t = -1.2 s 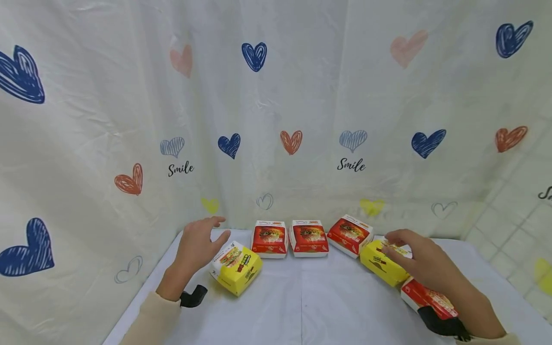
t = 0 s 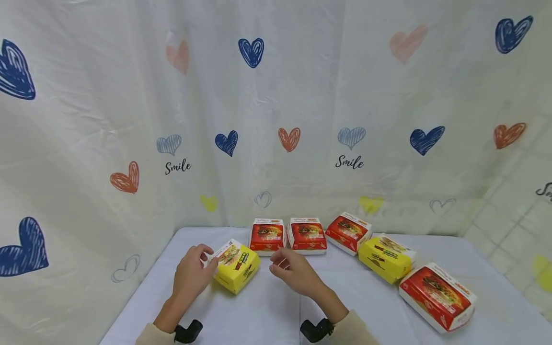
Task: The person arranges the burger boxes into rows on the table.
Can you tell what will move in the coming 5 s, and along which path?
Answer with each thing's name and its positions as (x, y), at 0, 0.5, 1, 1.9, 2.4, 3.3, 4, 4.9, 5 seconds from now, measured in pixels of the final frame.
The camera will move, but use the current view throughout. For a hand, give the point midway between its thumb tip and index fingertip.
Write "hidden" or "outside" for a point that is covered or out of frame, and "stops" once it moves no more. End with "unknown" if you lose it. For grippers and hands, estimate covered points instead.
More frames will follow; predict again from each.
yellow burger box: (235, 265) (235, 265) (234, 266) (243, 280) (249, 280) stops
left hand: (222, 257) (217, 257) (219, 260) (232, 266) (238, 262) (247, 273) (248, 274) (242, 272) (242, 271)
right hand: (277, 266) (266, 264) (261, 265) (269, 270) (274, 271) (274, 264) (276, 268) (277, 272) (277, 273)

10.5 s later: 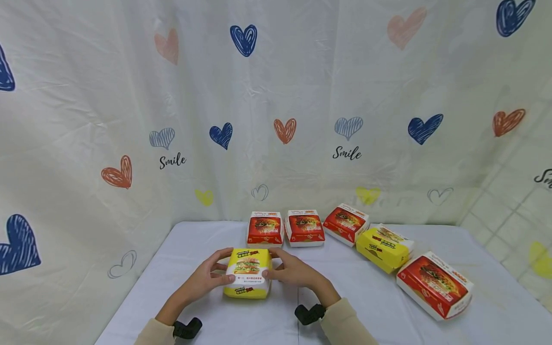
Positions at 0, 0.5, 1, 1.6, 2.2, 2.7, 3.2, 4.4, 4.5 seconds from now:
left hand: (242, 262) (243, 263) (243, 263) (242, 263) (242, 262) (239, 257) (235, 251) (256, 227) (258, 227)
right hand: (271, 263) (272, 264) (272, 264) (270, 265) (270, 264) (276, 259) (277, 254) (275, 226) (276, 228)

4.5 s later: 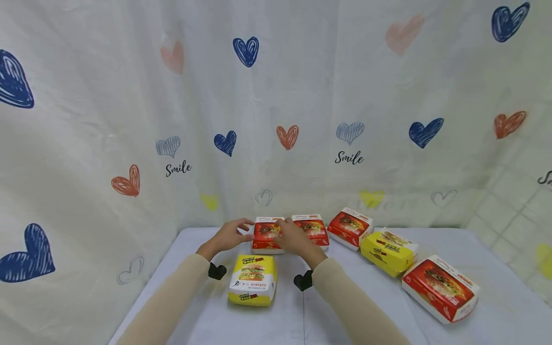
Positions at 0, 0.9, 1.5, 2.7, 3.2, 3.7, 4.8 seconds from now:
right hand: (280, 233) (279, 243) (276, 244) (275, 237) (275, 238) (275, 242) (280, 241)

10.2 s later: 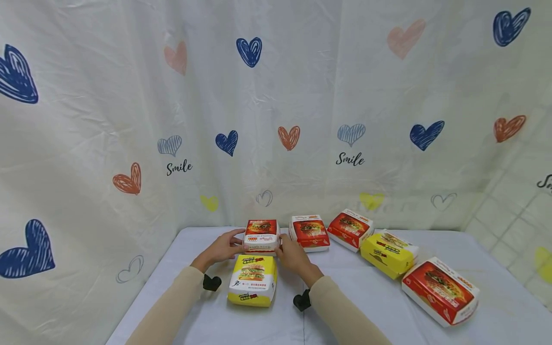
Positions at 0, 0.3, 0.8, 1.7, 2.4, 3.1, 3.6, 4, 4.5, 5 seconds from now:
red and white burger box: (440, 290) (440, 290) (440, 290) (440, 290) (440, 290) (440, 290) (440, 290) (443, 293) (450, 296) (449, 296)
left hand: (254, 239) (254, 240) (255, 239) (248, 233) (304, 214) (314, 236) stops
right hand: (284, 246) (284, 246) (284, 247) (287, 253) (333, 227) (336, 235) (332, 236) (334, 237) (338, 238) (338, 239)

